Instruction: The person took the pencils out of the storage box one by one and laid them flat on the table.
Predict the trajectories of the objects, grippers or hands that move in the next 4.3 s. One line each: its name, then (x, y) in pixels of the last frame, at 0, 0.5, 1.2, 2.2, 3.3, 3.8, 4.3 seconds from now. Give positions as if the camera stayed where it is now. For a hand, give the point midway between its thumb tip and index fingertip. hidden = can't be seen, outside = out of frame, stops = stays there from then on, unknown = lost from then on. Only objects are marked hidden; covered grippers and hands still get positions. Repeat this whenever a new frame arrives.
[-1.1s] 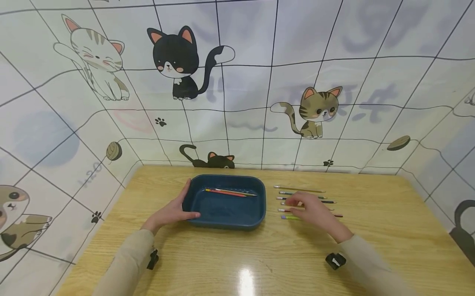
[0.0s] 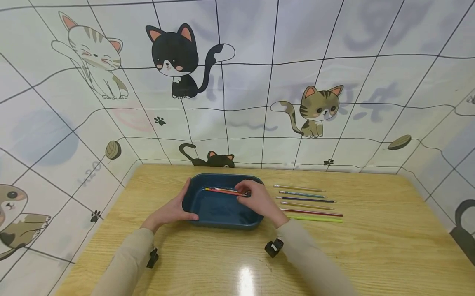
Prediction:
coral pink pencil with yellow eraser: (227, 192) (227, 192) (226, 192) (226, 199) (227, 202) (225, 199) (234, 198)
right hand: (239, 194) (230, 194) (225, 196) (226, 201) (226, 200) (226, 200) (235, 199)

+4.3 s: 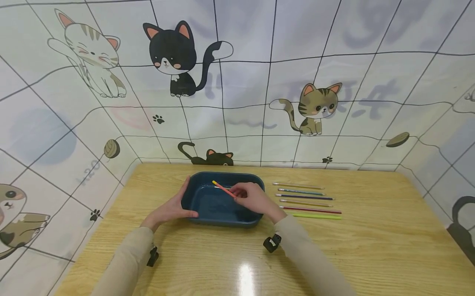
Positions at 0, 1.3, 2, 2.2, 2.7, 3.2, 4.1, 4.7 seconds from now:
coral pink pencil with yellow eraser: (233, 196) (278, 205) (301, 214) (305, 217) (309, 222) stops
right hand: (234, 197) (283, 207) (303, 216) (308, 219) (312, 223) (313, 224) (289, 213) (251, 206)

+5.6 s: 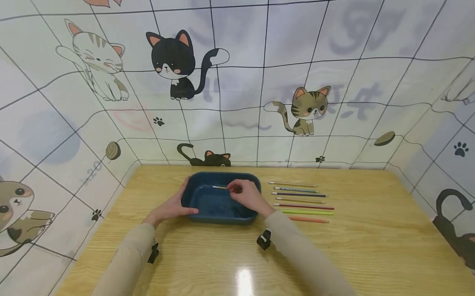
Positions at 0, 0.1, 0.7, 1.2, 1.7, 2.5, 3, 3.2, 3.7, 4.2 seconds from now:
tan pencil with white eraser: (232, 189) (232, 189) (232, 189) (233, 189) (232, 190) (230, 199) (229, 199) (229, 198) (229, 196) (234, 196)

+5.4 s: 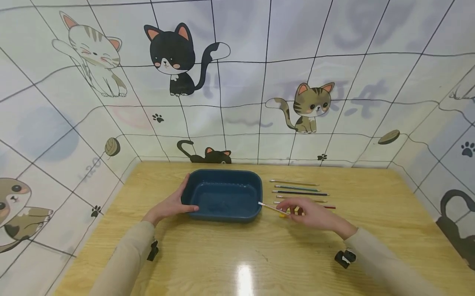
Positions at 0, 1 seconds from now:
tan pencil with white eraser: (284, 213) (308, 223)
right hand: (285, 213) (308, 224)

